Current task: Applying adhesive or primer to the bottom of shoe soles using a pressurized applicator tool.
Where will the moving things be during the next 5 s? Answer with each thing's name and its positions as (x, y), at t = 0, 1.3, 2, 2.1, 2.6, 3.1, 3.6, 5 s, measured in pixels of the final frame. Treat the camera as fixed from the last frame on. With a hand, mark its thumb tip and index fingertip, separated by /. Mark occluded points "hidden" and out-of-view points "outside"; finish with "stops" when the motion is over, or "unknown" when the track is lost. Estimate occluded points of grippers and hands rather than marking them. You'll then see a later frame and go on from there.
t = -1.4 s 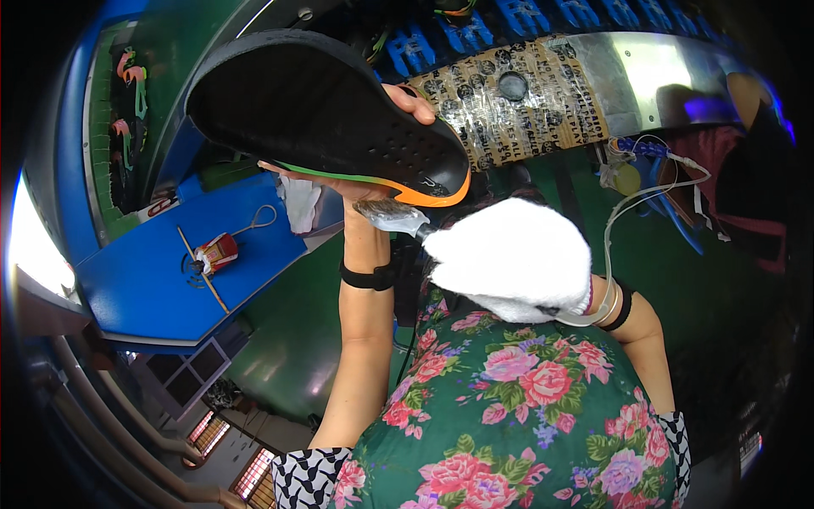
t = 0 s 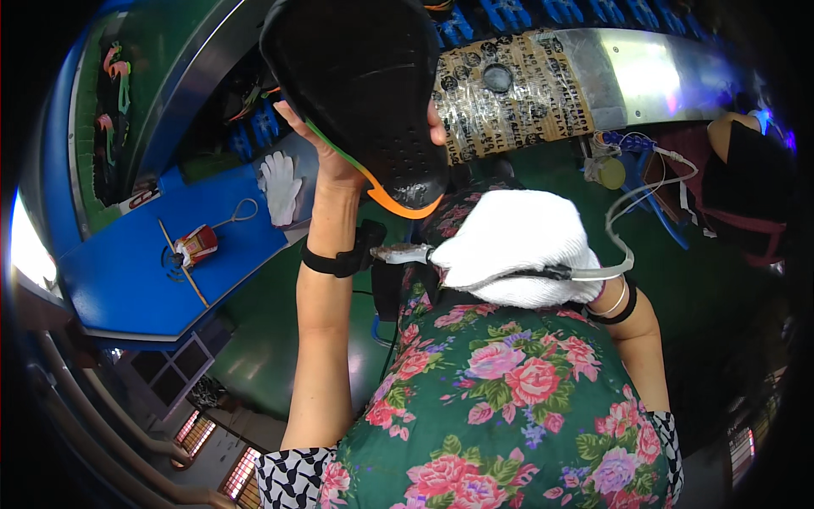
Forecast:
glue applicator brush with hose: (432, 256) (463, 220) (561, 158) (559, 160) (636, 245) (464, 253) (491, 206) (482, 312)
black sole with orange-green trim: (366, 99) (429, 131) (495, 73) (473, 62) (496, 166) (458, 163) (430, 168) (363, 149)
left hand: (253, 129)/(416, 107) (369, 71)/(451, 93) (458, 83)/(502, 80) (453, 80)/(500, 77) (442, 155)/(514, 123) (418, 189)/(492, 157) (402, 183)/(487, 128) (304, 166)/(421, 82)
right hand: (475, 271)/(454, 263) (488, 222)/(481, 209) (551, 181)/(543, 165) (557, 185)/(553, 164) (627, 292)/(650, 283) (523, 298)/(507, 296) (523, 267)/(518, 255) (512, 325)/(512, 318)

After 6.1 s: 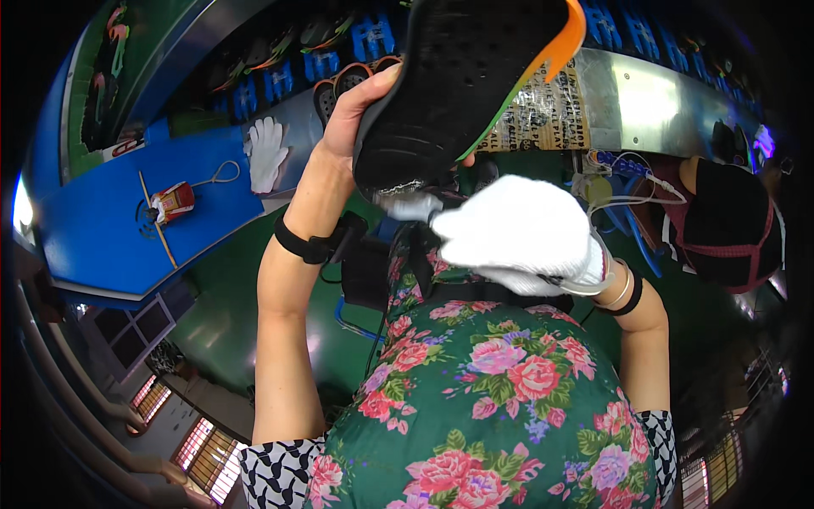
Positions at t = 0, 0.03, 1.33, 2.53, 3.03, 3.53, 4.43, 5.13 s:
glue applicator brush with hose: (441, 216) (444, 200) (425, 185) (456, 122) (480, 129) (522, 125) (434, 58) (421, 110)
black sole with orange-green trim: (455, 87) (459, 83) (393, 70) (138, 53) hidden hidden hidden hidden
black sole with orange-green trim: hidden hidden hidden hidden hidden outside (423, 116) (422, 115)
left hand: (377, 58)/(458, 70) (376, 58)/(456, 70) (337, 58)/(416, 44) (106, 97)/(146, 22) unknown
right hand: (469, 256)/(445, 248) (472, 249)/(447, 242) (452, 199)/(447, 183) (488, 135)/(491, 114) (505, 139)/(505, 116) (553, 140)/(551, 115) (466, 140)/(464, 113) (468, 152)/(448, 121)

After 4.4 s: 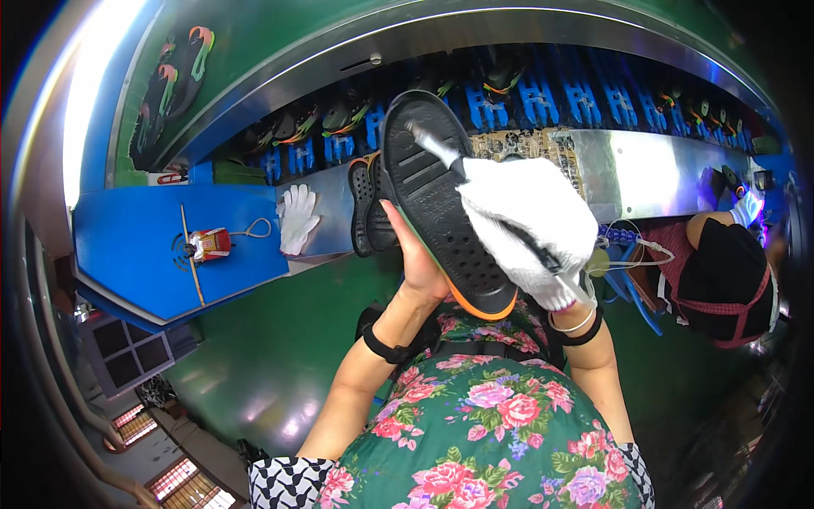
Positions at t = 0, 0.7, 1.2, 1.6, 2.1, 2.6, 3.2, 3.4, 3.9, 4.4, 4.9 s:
glue applicator brush with hose: (459, 165) (449, 203) (457, 183) (440, 203) (449, 184) (449, 231) (447, 250) (453, 247) (463, 250) (461, 256) (443, 261)
black sole with orange-green trim: (444, 204) (444, 203) (426, 185) (417, 170) (433, 166) (417, 173) (395, 168) (393, 164) (386, 162) (374, 159) (384, 154)
left hand: (379, 206)/(444, 174) (381, 208)/(454, 179) (382, 200)/(444, 180) (374, 193)/(466, 186) (382, 194)/(446, 181) (363, 194)/(468, 204) (347, 190)/(449, 180) (364, 191)/(442, 179) (335, 187)/(439, 176) (327, 182)/(433, 174) (323, 181)/(440, 166)
right hand: (479, 224)/(478, 205) (480, 233)/(468, 211) (479, 236)/(473, 204) (460, 252)/(442, 236) (464, 238)/(450, 215) (470, 258)/(466, 236) (466, 280)/(464, 263) (468, 280)/(465, 270) (479, 270)/(481, 257) (478, 275)/(476, 265) (460, 305)/(450, 288)

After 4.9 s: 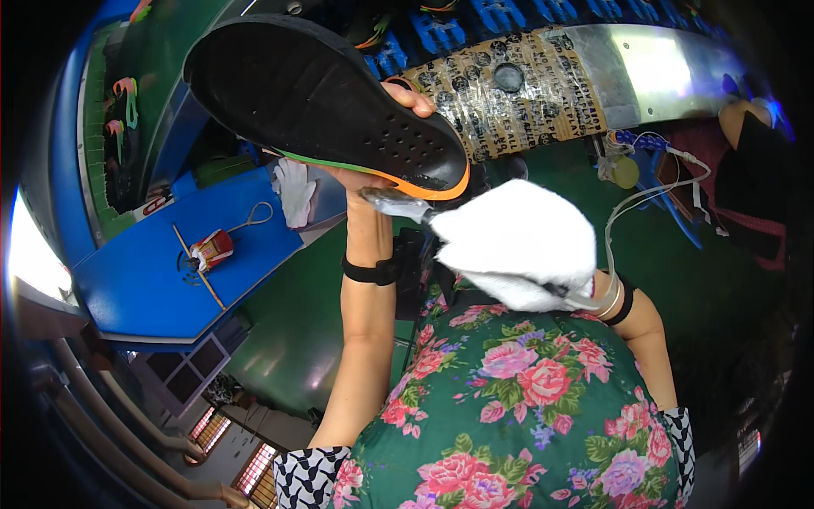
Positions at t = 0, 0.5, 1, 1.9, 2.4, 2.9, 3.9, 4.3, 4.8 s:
glue applicator brush with hose: (430, 216) (471, 196) (465, 193) (457, 211) (473, 137) (462, 141) (431, 119) (421, 168) (437, 170)
black sole with orange-green trim: (328, 107) (334, 108) (386, 93) (483, 128) (431, 125) (432, 140) (404, 113) (374, 101) (350, 105)
left hand: (273, 161)/(401, 99) (275, 162)/(403, 101) (292, 109)/(437, 87) (439, 77)/(483, 120) (423, 132)/(456, 115) (379, 163)/(431, 127) (361, 129)/(440, 78) (346, 129)/(443, 69) (311, 130)/(372, 55)
right hand: (464, 263)/(442, 251) (491, 230)/(489, 212) (486, 241)/(466, 226) (488, 248)/(464, 248) (504, 164)/(491, 151) (493, 175)/(484, 159) (465, 176)/(442, 161) (452, 211)/(433, 195) (468, 214)/(455, 204)

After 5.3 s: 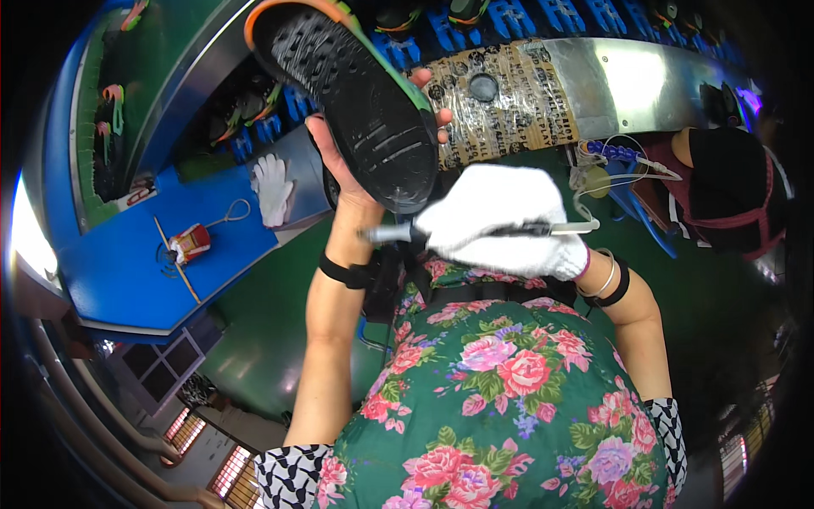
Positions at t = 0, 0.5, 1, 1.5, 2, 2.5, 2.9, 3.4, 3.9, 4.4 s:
glue applicator brush with hose: (420, 233) (420, 201) (429, 196) (423, 157) (437, 143) (442, 136) (450, 135) (467, 132) (478, 142) (477, 149)
black sole with orange-green trim: (360, 104) (417, 100) (403, 96) (316, 148) hidden hidden hidden hidden hidden hidden
left hand: (294, 121)/(390, 65) (343, 99)/(430, 90) (344, 98)/(426, 90) (267, 206)/(345, 131) (132, 144)/(169, 95) (144, 113)/(134, 111) (140, 100)/(133, 100) (114, 123)/(112, 127) (105, 109)/(94, 112) (131, 114)/(120, 115)
right hand: (449, 248)/(441, 239) (447, 245)/(426, 232) (457, 206)/(450, 189) (450, 167)/(447, 152) (454, 144)/(452, 129) (460, 141)/(457, 125) (470, 139)/(467, 123) (485, 134)/(483, 117) (496, 145)/(495, 129) (493, 151)/(492, 134)

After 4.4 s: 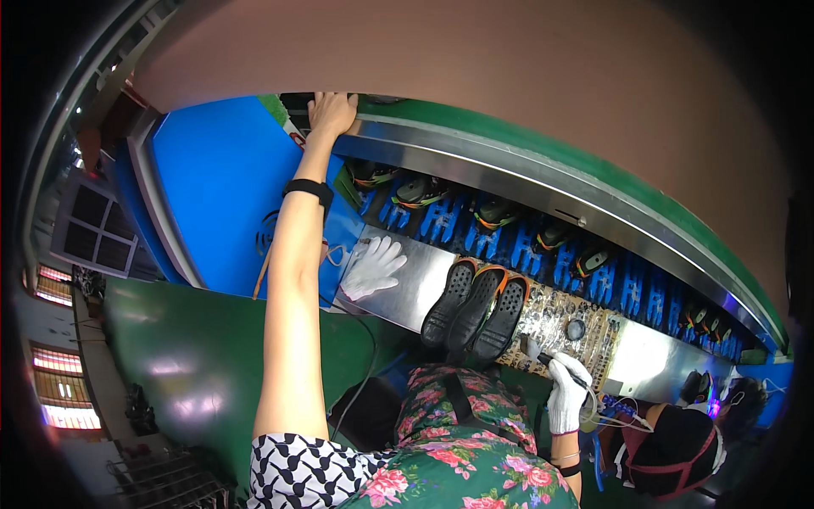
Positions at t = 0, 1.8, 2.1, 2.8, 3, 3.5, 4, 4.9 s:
glue applicator brush with hose: (544, 359) (635, 357) (626, 362) (621, 337) (598, 346) (608, 344) (577, 367) (567, 376)
black sole with orange-green trim: hidden (542, 309) (556, 323) (559, 338) (564, 322) (552, 315) (557, 315) (560, 303)
left hand: (355, 89)/(342, 75) (530, 327)/(541, 310) (534, 299)/(555, 293) (519, 319)/(571, 322) (538, 325)/(569, 324) (520, 311)/(568, 322) (518, 307)/(577, 339) (515, 298)/(581, 322)
right hand: (554, 365)/(559, 355) (639, 373)/(645, 358) (623, 383)/(632, 369) (598, 378)/(611, 364) (589, 377)/(603, 362) (591, 380)/(605, 366) (575, 392)/(583, 380) (562, 400)/(573, 391)

